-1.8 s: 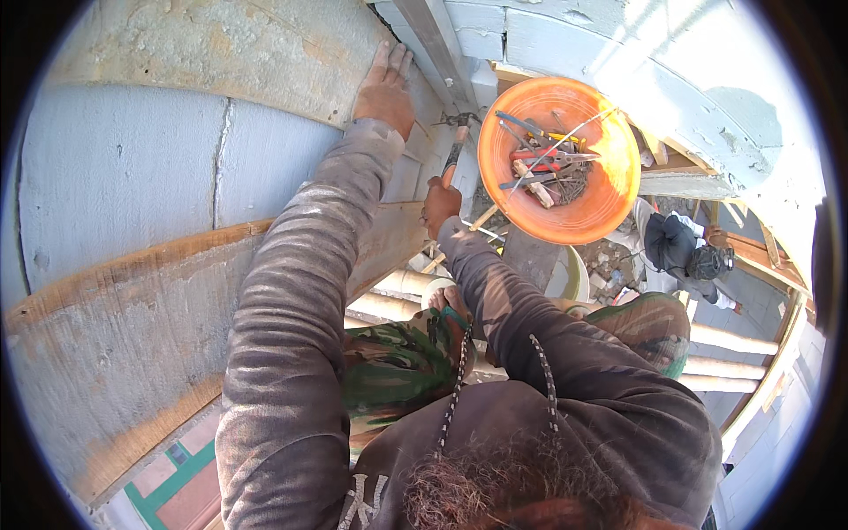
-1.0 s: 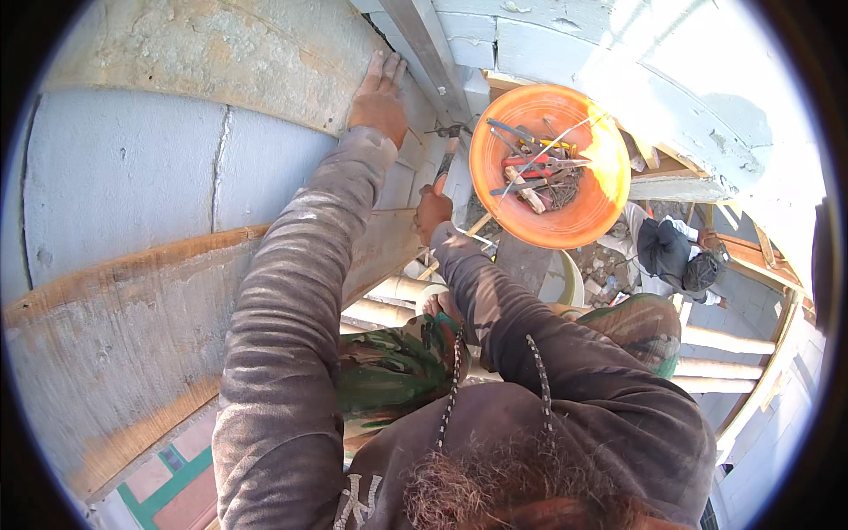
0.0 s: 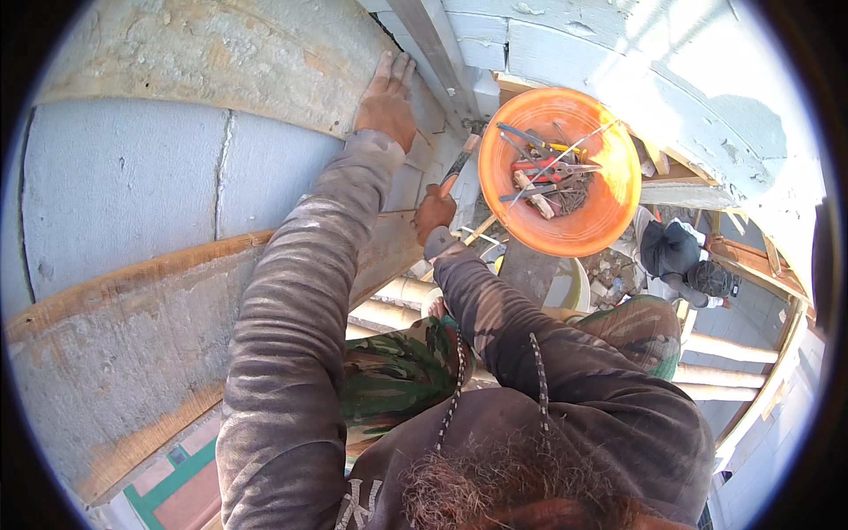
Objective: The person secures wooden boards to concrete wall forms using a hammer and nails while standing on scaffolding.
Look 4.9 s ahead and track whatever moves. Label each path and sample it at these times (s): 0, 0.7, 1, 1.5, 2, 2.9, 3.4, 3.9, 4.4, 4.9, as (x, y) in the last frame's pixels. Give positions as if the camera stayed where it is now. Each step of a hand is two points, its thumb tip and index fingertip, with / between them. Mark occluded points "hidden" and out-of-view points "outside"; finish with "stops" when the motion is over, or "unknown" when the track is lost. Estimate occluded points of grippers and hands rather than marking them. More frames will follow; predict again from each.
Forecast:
claw hammer with orange handle: (460, 162) (445, 161) (452, 163) (459, 163) (451, 162) (444, 163) (437, 191) (430, 224) (462, 288) (568, 341)
right hand: (430, 189)/(421, 200) (426, 186)/(419, 199) (429, 188)/(426, 198) (424, 183)/(420, 196) (422, 185)/(419, 197) (422, 189)/(421, 201) (430, 239)/(429, 232) (421, 269)/(420, 248) (457, 332)/(455, 327) (563, 362)/(554, 370)

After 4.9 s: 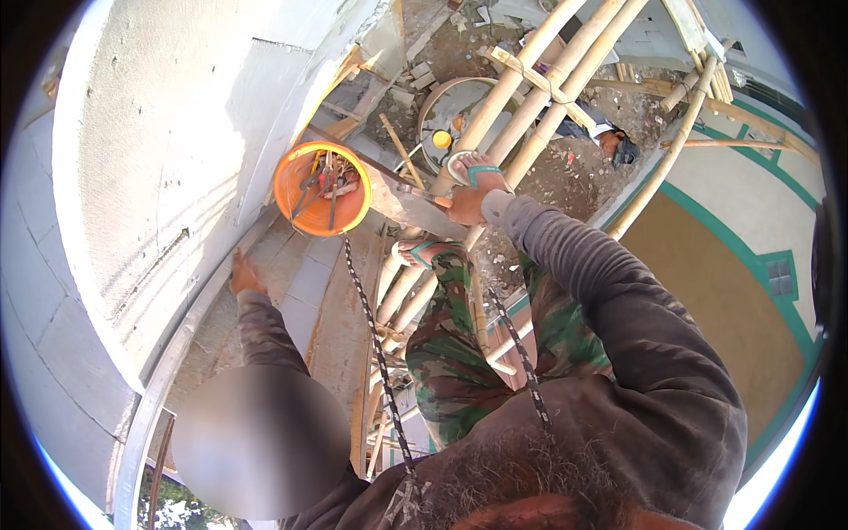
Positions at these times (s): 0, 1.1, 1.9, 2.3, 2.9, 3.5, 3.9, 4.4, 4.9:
claw hammer with orange handle: (440, 201) (472, 125) (468, 119) (469, 113) (471, 104) (458, 103) (456, 103) hidden hidden
left hand: (235, 249)/(242, 255) (467, 347)/(438, 337) (466, 336)/(445, 334) (471, 333)/(452, 330) (470, 337)/(450, 333) (471, 339)/(451, 337) (466, 338)/(447, 334) (196, 455)/(188, 450) (103, 500)/(97, 480)
right hand: (449, 213)/(459, 215) (478, 144)/(480, 141) (472, 126)/(476, 123) (473, 123)/(478, 120) (469, 115)/(475, 112) (468, 114)/(469, 114) (460, 119)/(463, 113) (593, 187)/(590, 185) (608, 125)/(594, 115)

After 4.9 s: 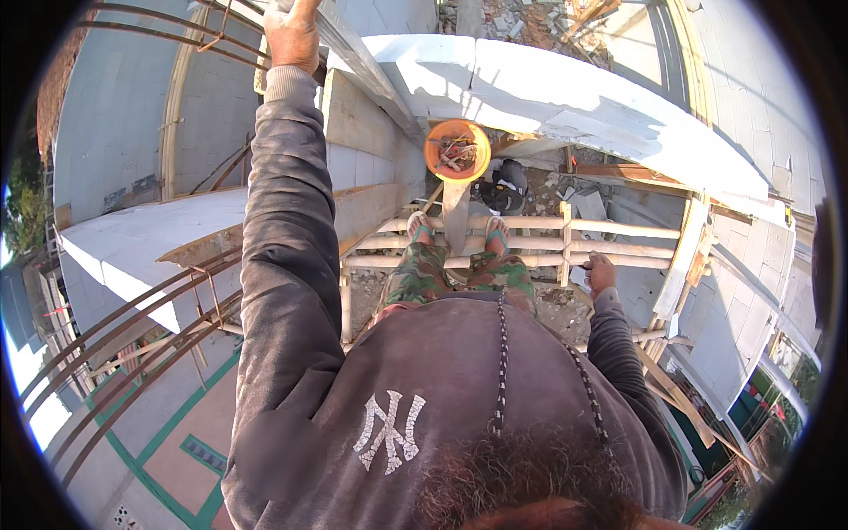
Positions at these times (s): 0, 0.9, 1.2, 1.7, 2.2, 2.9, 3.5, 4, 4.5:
right hand: (592, 255)/(589, 250) (532, 300)/(528, 299) (515, 315)/(515, 311) (509, 295)/(516, 289) (512, 314)/(515, 307) (529, 299)/(524, 290) (529, 307)/(526, 305) (515, 308)/(521, 303) (515, 315)/(521, 312)

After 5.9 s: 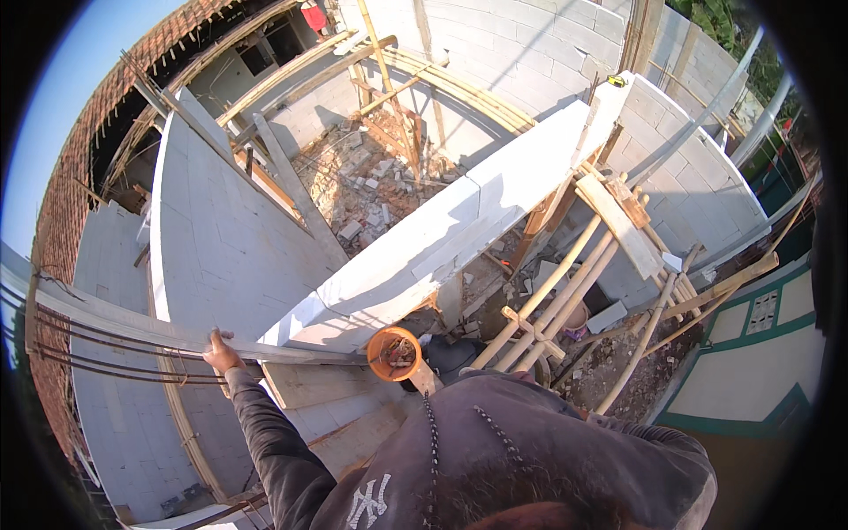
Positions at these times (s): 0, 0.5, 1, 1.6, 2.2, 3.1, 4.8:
left hand: (214, 328)/(225, 335) (218, 328)/(224, 331) (218, 326)/(227, 331) (248, 342)/(229, 352) (395, 479)/(399, 479) outside/(384, 527) unknown
right hand: (539, 403)/(532, 399) (537, 388)/(534, 389) (532, 383)/(530, 386) (415, 308)/(421, 298) (183, 343)/(178, 288) (162, 271)/(168, 260) (151, 314)/(164, 294)

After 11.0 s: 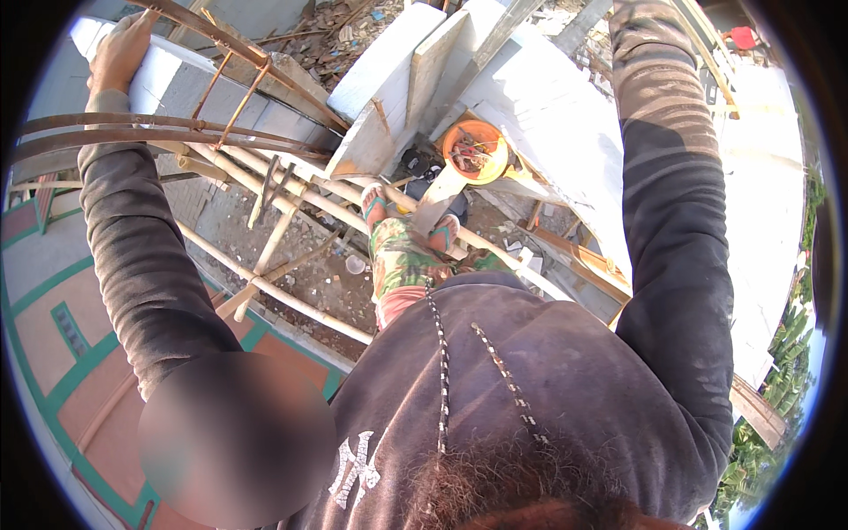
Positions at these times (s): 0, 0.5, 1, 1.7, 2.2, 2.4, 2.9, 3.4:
left hand: (156, 5)/(147, 19) outside/(148, 26) outside/(148, 23) (159, 2)/(143, 25) (164, 0)/(142, 25) (164, 4)/(142, 18) (171, 4)/(149, 14) (170, 16)/(159, 14)

